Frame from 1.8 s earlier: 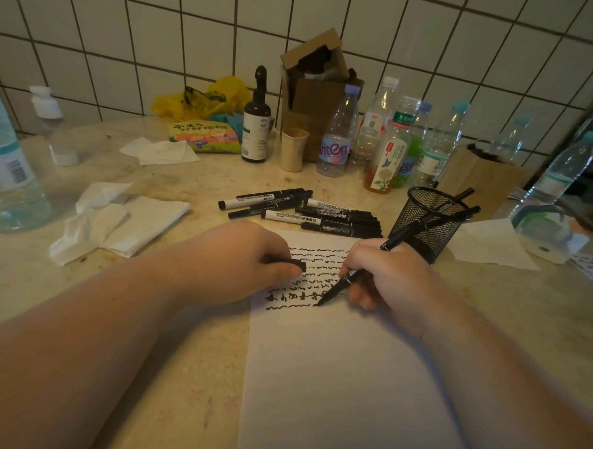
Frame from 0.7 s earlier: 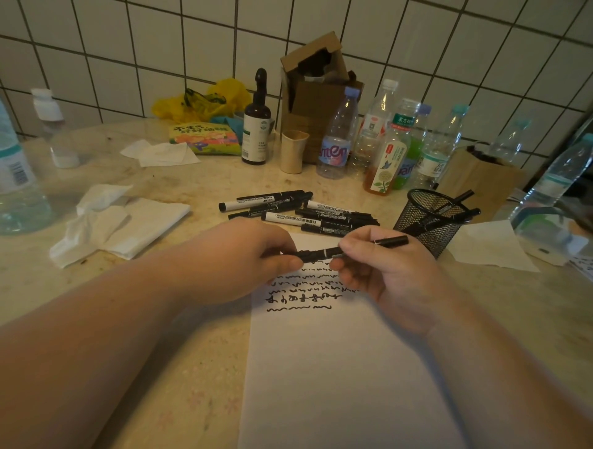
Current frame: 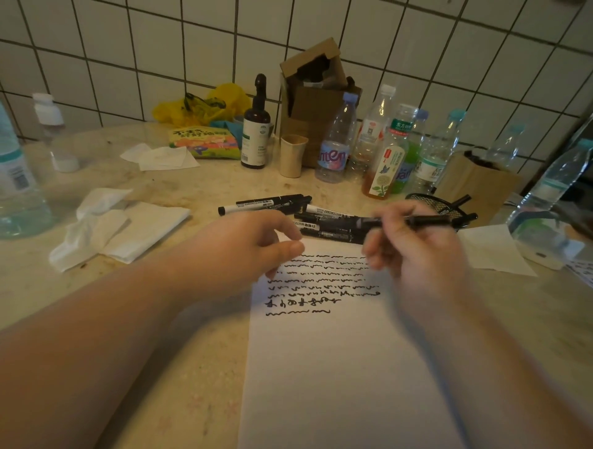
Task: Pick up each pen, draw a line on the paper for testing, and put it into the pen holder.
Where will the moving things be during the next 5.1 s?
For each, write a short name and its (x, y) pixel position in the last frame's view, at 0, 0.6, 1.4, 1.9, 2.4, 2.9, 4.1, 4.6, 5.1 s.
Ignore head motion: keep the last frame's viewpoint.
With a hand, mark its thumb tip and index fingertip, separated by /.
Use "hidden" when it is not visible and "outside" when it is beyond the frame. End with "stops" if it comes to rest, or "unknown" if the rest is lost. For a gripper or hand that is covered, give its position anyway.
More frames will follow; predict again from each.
black marker pen: (404, 222) (436, 213) hidden hidden hidden hidden hidden hidden hidden
black marker pen: (335, 235) (335, 235) (338, 245) (353, 229) (364, 247) (385, 259) (385, 246) (358, 250) (341, 252)
left hand: (307, 243)/(310, 239) (305, 251)/(307, 250) (305, 256)/(304, 262) (305, 258)/(302, 263) (319, 264)/(320, 270) (299, 230)/(295, 263) (294, 258)/(295, 269) (298, 255)/(304, 260) (297, 250)/(300, 270)
right hand: (385, 212)/(372, 216) (451, 200)/(482, 185) (357, 254)/(358, 232) (349, 254)/(345, 246) (339, 236)/(319, 244) (374, 234)/(373, 256) (377, 225)/(372, 241) (347, 242)/(333, 247) (355, 237)/(325, 246)

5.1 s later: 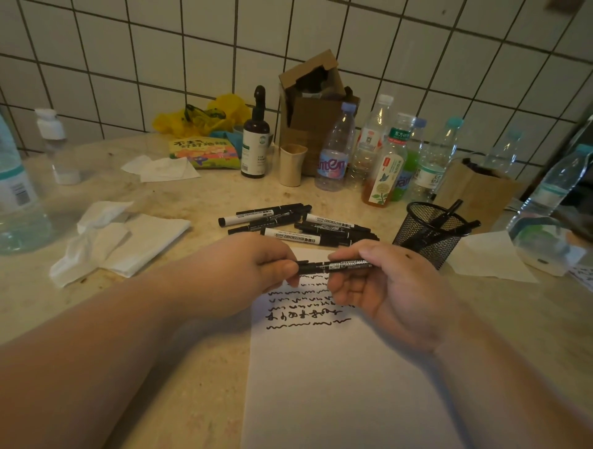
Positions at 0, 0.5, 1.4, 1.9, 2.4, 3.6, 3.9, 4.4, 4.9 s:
black marker pen: (341, 266) (373, 237) (439, 226) (455, 227) (457, 210) hidden hidden hidden hidden
white marker with black cap: (298, 238) (298, 238) (298, 238) (298, 238) (298, 238) (335, 249) (362, 265) (371, 290) (408, 283)
left hand: (297, 261)/(300, 282) (309, 253)/(309, 265) (304, 262)/(302, 267) (305, 267)/(304, 269) (300, 267)/(302, 271) (299, 268)/(302, 272) (324, 273)/(324, 270) (329, 305)/(314, 323) (300, 268)/(301, 273)
right hand: (355, 248)/(326, 257) (382, 227)/(358, 231) (458, 202)/(434, 202) (469, 199)/(466, 184) (458, 182)/(449, 210) (321, 238)/(320, 243) (355, 263)/(348, 266) (357, 291)/(356, 298) (389, 272)/(389, 298)

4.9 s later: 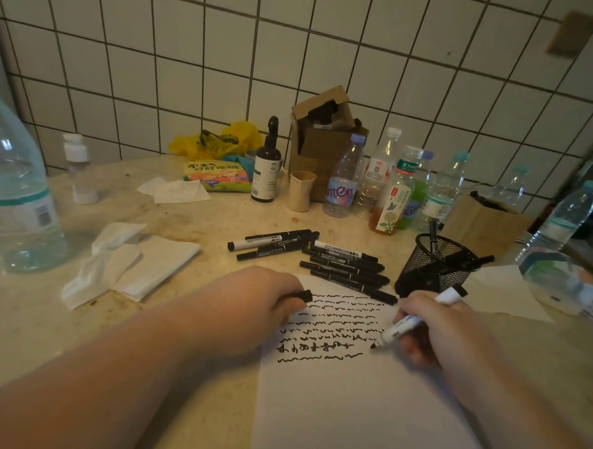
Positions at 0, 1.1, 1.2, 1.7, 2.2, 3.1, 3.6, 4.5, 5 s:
white marker with black cap: (417, 318) (414, 309) (398, 306) (355, 311) (371, 308) (442, 254) stops
black marker pen: (355, 286) (355, 286) (355, 286) (355, 286) (355, 286) (355, 286) (350, 294) (423, 328) (445, 312)
left hand: (308, 299)/(309, 304) (312, 314)/(313, 307) (312, 315)/(315, 306) (316, 311)/(323, 307) (327, 308)/(340, 290) (308, 306)/(313, 303) (307, 311)/(309, 310) (301, 360)/(286, 370) (309, 316)/(304, 315)
right hand: (398, 306)/(397, 333) (389, 289)/(389, 313) (388, 290)/(371, 303) (371, 307)/(352, 307) (383, 298)/(366, 303) (385, 284)/(373, 269) (355, 299)/(357, 301) (389, 321)/(392, 339) (412, 293)/(402, 318)

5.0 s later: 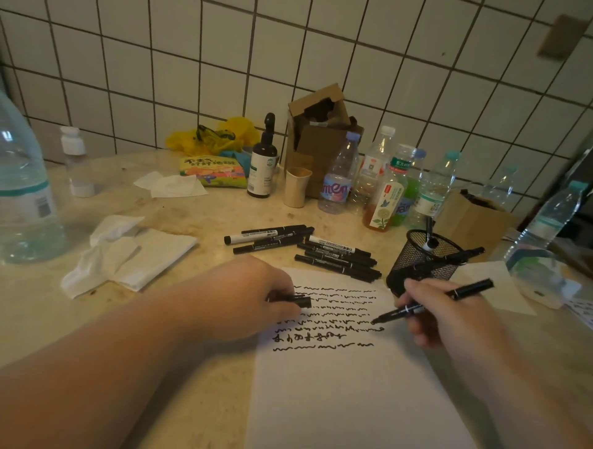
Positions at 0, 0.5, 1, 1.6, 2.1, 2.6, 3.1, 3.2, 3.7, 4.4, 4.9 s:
black marker pen: (432, 302) (432, 316) (441, 314) (385, 308) (366, 327) (443, 260) (448, 246) hidden hidden hidden hidden
black marker pen: (337, 267) (337, 267) (337, 267) (337, 267) (337, 267) (337, 267) (337, 267) (337, 267) (332, 267) (374, 283) (412, 300)
left hand: (303, 306)/(298, 306) (304, 309)/(293, 306) (306, 309)/(296, 307) (314, 314)/(315, 303) (317, 330)/(302, 340) (310, 295)/(311, 287) (306, 296)/(310, 293) (307, 296)/(311, 293) (304, 298)/(306, 296) (322, 301)/(323, 297) (298, 307)/(288, 330)
right hand: (402, 285)/(391, 308) (409, 310)/(400, 328) (419, 305)/(415, 326) (394, 298)/(370, 299) (369, 328)/(351, 316) (442, 262)/(432, 256) (440, 224)/(444, 231) (438, 210)/(451, 214) (344, 267)/(340, 256) (332, 285)/(331, 292) (387, 297)/(382, 306)

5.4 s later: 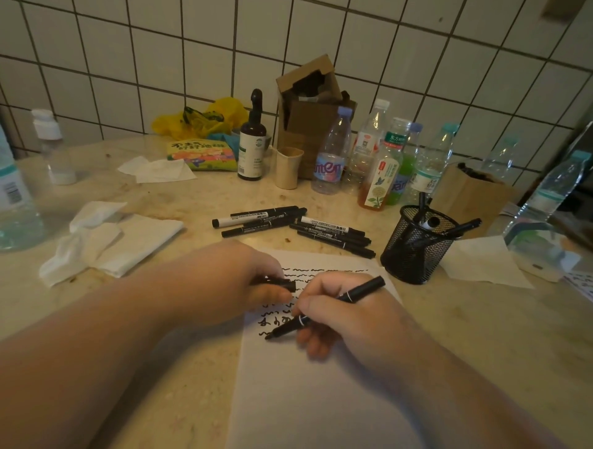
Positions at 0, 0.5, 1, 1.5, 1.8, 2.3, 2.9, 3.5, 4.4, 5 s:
black marker pen: (326, 308) (325, 312) (367, 272) (336, 274) (342, 279) (443, 224) hidden hidden hidden hidden
black marker pen: (336, 243) (336, 243) (336, 243) (336, 243) (336, 243) (336, 243) (336, 243) (333, 239) (353, 266) (359, 278)
left hand: (294, 297)/(285, 295) (292, 297)/(271, 300) (287, 281)/(290, 277) (294, 279)/(300, 274) (296, 294)/(287, 306) (298, 271)/(304, 258) (298, 273)/(301, 265) (288, 291)/(292, 294) (295, 296)/(298, 289) (316, 289)/(316, 298)
right hand: (298, 301)/(291, 316) (298, 305)/(295, 323) (343, 257)/(335, 273) (328, 266)/(316, 270) (330, 275)/(318, 281) (434, 215)/(424, 207) (401, 229)/(421, 196) (355, 260)/(354, 256) (331, 290)/(330, 287) (342, 260)/(319, 275)

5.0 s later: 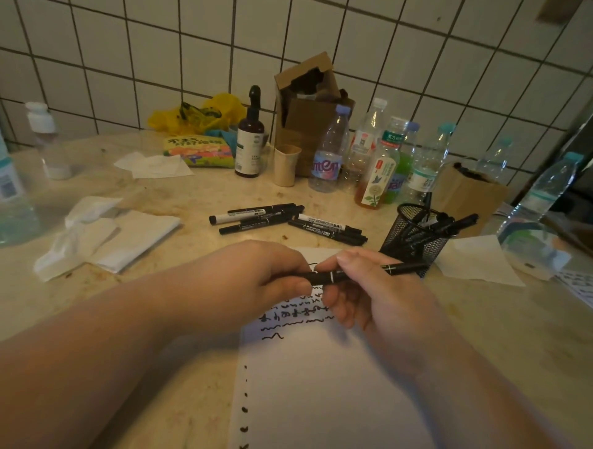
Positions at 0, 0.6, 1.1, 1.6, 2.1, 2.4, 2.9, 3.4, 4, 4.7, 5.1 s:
black marker pen: (357, 274) (349, 301) (347, 304) (367, 288) (350, 276) (339, 276) (343, 282) (393, 239) (421, 218) hidden hidden
left hand: (314, 285)/(314, 294) (291, 274)/(285, 282) (288, 283)/(281, 285) (291, 288)/(292, 282) (299, 279)/(307, 273) (300, 277)/(302, 284) (294, 274)/(291, 296) (286, 278)/(299, 275) (266, 286)/(284, 296) stops
right hand: (340, 257)/(317, 271) (324, 295)/(323, 311) (323, 298)/(320, 314) (346, 275)/(340, 293) (338, 273)/(334, 271) (351, 264)/(318, 270) (344, 270)/(315, 275) (401, 236)/(379, 232) (436, 197)/(466, 173) (341, 240)/(341, 232) (334, 244)/(337, 239)

